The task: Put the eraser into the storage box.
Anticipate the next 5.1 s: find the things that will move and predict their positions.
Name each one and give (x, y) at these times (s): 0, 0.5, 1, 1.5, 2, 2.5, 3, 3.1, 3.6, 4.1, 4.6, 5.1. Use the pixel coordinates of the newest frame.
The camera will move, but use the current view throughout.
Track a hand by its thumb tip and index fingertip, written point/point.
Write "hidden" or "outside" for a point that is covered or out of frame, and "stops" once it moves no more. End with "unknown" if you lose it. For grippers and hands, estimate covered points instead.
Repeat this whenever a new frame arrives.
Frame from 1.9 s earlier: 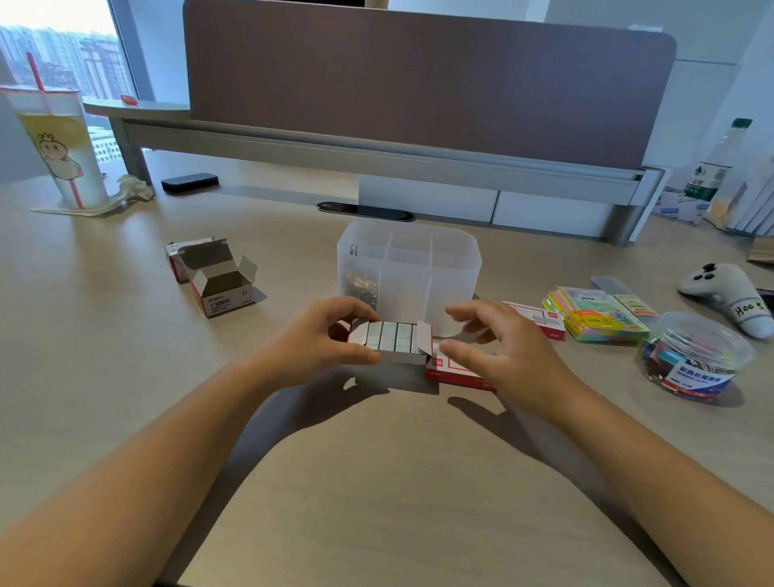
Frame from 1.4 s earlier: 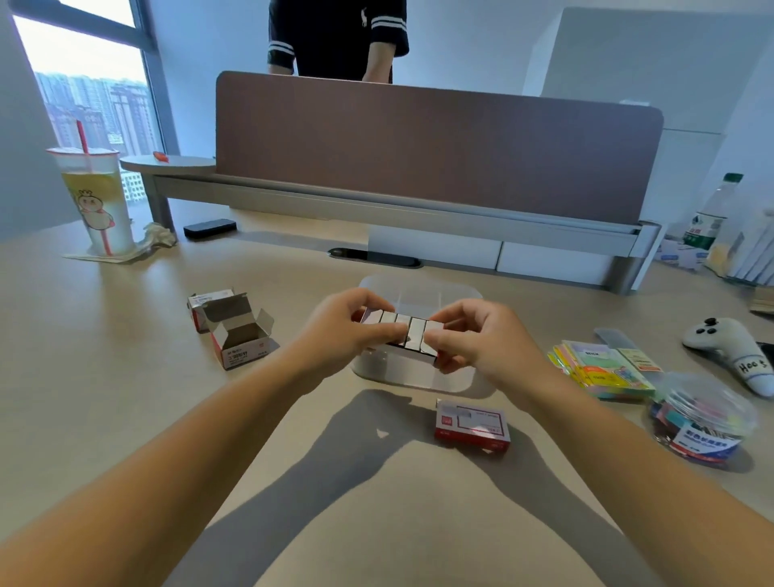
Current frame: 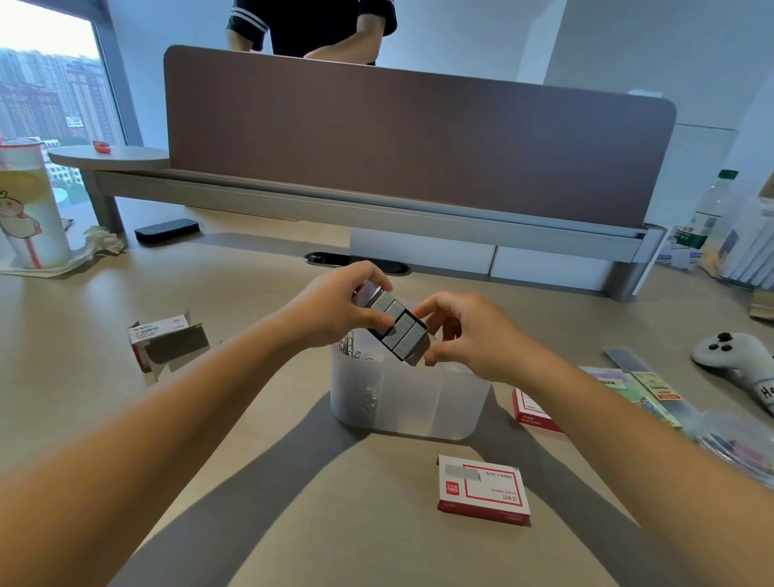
gray cardboard staple tray: (394, 324) (400, 325) (402, 326) (401, 320) (404, 325) (406, 324) (410, 315) (409, 314) (405, 310) (404, 301) (423, 335) (390, 478)
silver staple strips: (398, 328) (403, 330) (403, 330) (401, 324) (405, 329) (407, 333) (413, 347) (412, 350) (409, 344) (410, 404) stops
left hand: (393, 314)/(394, 286) (403, 321)/(414, 287) (404, 316)/(420, 280) (404, 302)/(421, 264) (407, 317)/(426, 271) (396, 300)/(424, 269) (391, 291)/(427, 260) (388, 293)/(427, 260) (387, 277)/(427, 250) (394, 294)/(414, 241) (404, 345)/(401, 295) (369, 496)/(354, 443)
right hand: (414, 350)/(402, 314) (411, 333)/(407, 313) (410, 347)/(406, 308) (402, 352)/(394, 271) (410, 357)/(399, 286) (415, 331)/(402, 308) (425, 317)/(409, 307) (424, 316)/(408, 306) (428, 302)/(407, 290) (423, 291)/(411, 283) (434, 298)/(426, 302) (479, 504)/(475, 465)

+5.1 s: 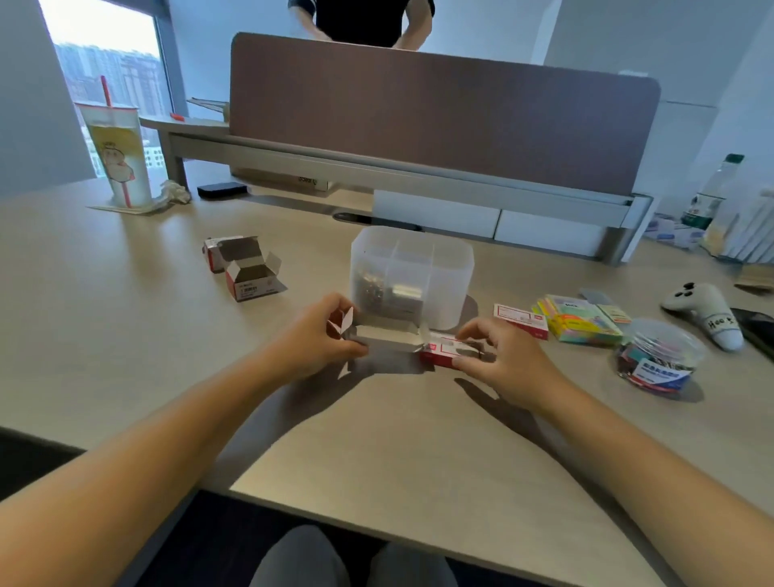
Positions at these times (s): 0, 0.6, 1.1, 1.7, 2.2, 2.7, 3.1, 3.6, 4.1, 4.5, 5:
gray cardboard staple tray: (387, 334) (237, 307) (216, 290) (206, 290) stops
red and white staple box sleeve: (451, 351) (316, 315) (275, 280) (288, 281) stops
red and white staple box sleeve: (521, 321) (521, 321) (521, 321) (521, 321) (513, 319) (493, 353) (442, 323) (434, 322) (434, 322) (437, 318) (435, 356)
left hand: (371, 342)/(363, 311) (231, 319)/(196, 313) (209, 297)/(175, 275) (421, 368)/(425, 329) (472, 375)/(471, 339) (463, 366)/(457, 311) (428, 332)/(432, 301) (426, 333)/(427, 299) (422, 340)/(426, 301) (417, 336)/(428, 294) (415, 362)/(428, 325)
right hand: (448, 353)/(449, 333) (305, 350)/(314, 300) (262, 313)/(276, 266) (473, 355)/(470, 337) (513, 322)/(514, 309) (494, 358)/(492, 321) (449, 328)/(477, 306) (444, 325)/(462, 316) (448, 325)/(466, 315) (458, 321)/(467, 308) (433, 363)/(434, 322)

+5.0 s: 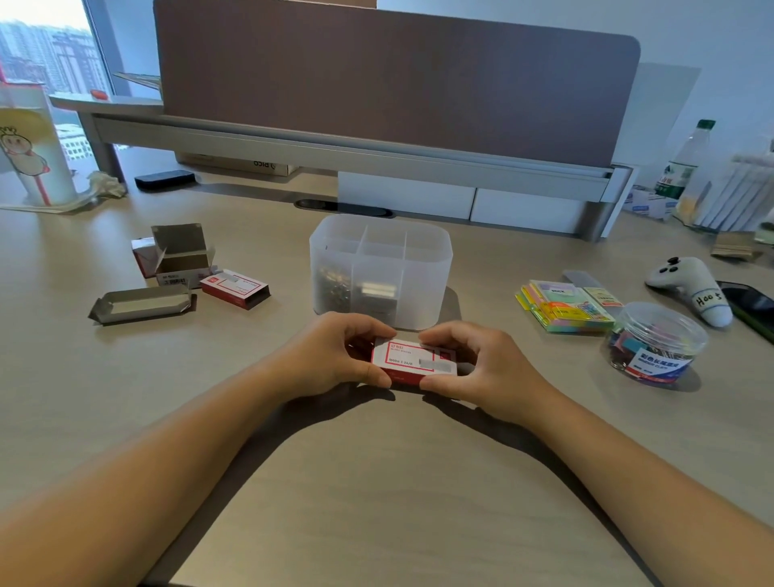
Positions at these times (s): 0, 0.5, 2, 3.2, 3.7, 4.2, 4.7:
red and white staple box sleeve: (415, 363) (424, 367) (453, 364) stops
gray cardboard staple tray: hidden (376, 360) (359, 279) (364, 217) (373, 220) (375, 216) (375, 197)
silver staple strips: hidden hidden (366, 285) (371, 239) (380, 245) (381, 249) (389, 258)
left hand: (393, 373)/(405, 328) (387, 376)/(397, 331) (355, 298)/(369, 262) (362, 228)/(379, 200) (370, 232)/(389, 178) (370, 218)/(393, 170) (367, 198)/(390, 155)
right hand: (413, 374)/(411, 324) (422, 377)/(416, 327) (382, 272)/(380, 265) (383, 251)/(375, 219) (383, 249)/(380, 221) (395, 230)/(383, 221) (396, 208)/(382, 198)

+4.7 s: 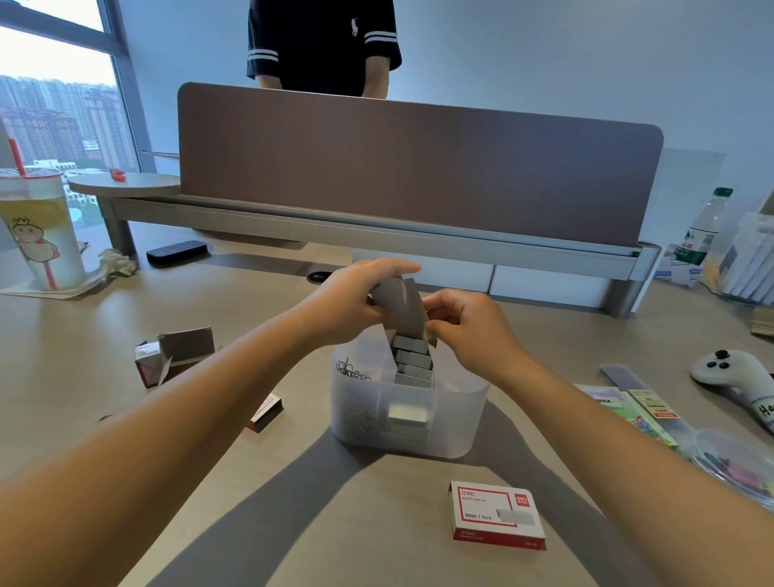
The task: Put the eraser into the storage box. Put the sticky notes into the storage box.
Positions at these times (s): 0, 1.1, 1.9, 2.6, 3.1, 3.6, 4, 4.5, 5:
red and white staple box sleeve: (497, 514) (497, 514) (439, 512) (230, 413) (228, 406) stops
gray cardboard staple tray: (404, 318) (409, 337) (304, 466) (167, 416) (162, 425) (125, 431) stops
silver staple strips: (412, 363) (405, 414) stops
clear index tab wrapper with yellow header: (612, 403) (612, 403) (612, 403) (612, 403) (612, 403) (612, 403) (597, 405) (556, 445) (498, 480)
left hand: (391, 307)/(416, 259) (398, 344)/(397, 295) (299, 506)/(257, 468) (137, 443)/(107, 421) (169, 470)/(164, 407) (482, 539)/(471, 489) (538, 520)/(524, 465) (523, 514)/(496, 412) (499, 465)/(491, 432)
right hand: (422, 316)/(407, 303) (426, 315)/(417, 316) (447, 538)/(424, 487) (202, 466)/(221, 393) (240, 496)/(247, 428) (537, 505)/(528, 470) (612, 444)/(599, 414) (587, 453)/(588, 440) (544, 464)/(526, 443)

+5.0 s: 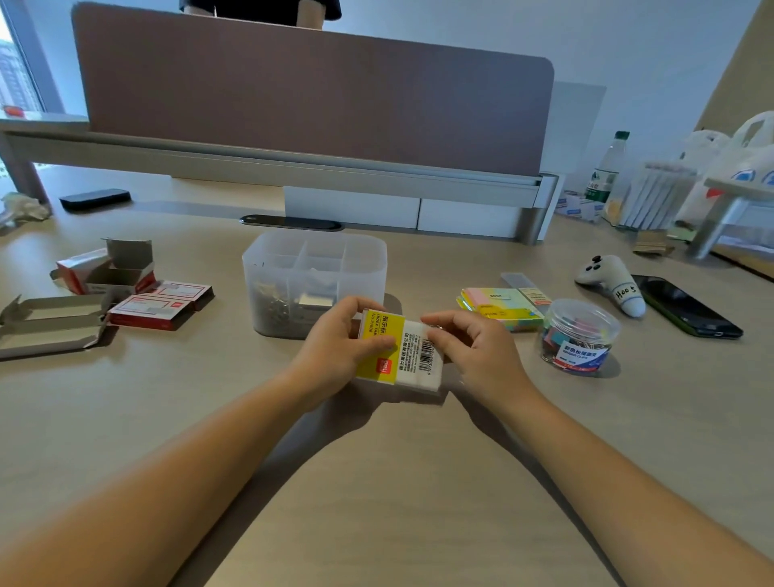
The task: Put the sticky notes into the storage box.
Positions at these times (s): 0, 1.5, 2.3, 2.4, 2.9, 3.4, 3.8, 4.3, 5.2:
clear index tab wrapper with yellow header: (399, 351) (377, 331) (359, 319) (355, 318) (331, 324) (315, 317) (307, 323) (299, 319) (239, 366)
pastel sticky index tabs: hidden hidden (412, 319) (417, 316) (422, 312) (422, 242) (379, 234) (361, 266) (354, 279)
left hand: (391, 327)/(384, 304) (364, 310)/(360, 290) (345, 300)/(339, 284) (341, 298)/(334, 282) (325, 301)/(320, 285) (306, 295)/(301, 275) (300, 301)/(292, 280) (291, 299)/(285, 279) (222, 349)/(206, 305)
right hand: (426, 322)/(414, 312) (414, 322)/(407, 323) (439, 310)/(433, 314) (441, 305)/(435, 312) (433, 308)/(443, 304) (443, 229)/(456, 209) (393, 203)/(396, 193) (360, 241)/(354, 227) (333, 376)/(328, 348)

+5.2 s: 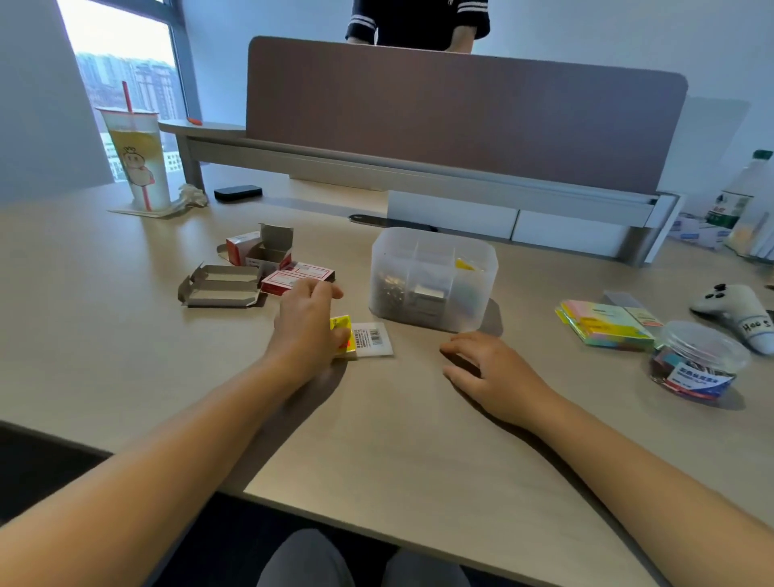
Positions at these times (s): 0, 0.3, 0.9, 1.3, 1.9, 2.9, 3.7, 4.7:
clear index tab wrapper with yellow header: (358, 339) (320, 321) (281, 291) (287, 295) stops
sticky note pack with yellow header: (605, 322) (605, 322) (605, 322) (605, 322) (598, 316) (500, 325) (488, 319) (478, 302)
left hand: (350, 321)/(339, 284) (362, 356)/(341, 333) (339, 330)/(326, 280) (481, 371)/(476, 344) (508, 372)/(501, 346) (480, 294)/(483, 297) (469, 292)/(467, 291) (445, 273)/(455, 273)
right hand: (440, 359)/(435, 335) (436, 357)/(432, 335) (432, 357)/(428, 336) (534, 341)/(531, 323) (601, 327)/(588, 316) (514, 299)/(508, 298) (497, 301)/(508, 305) (495, 295)/(492, 305)

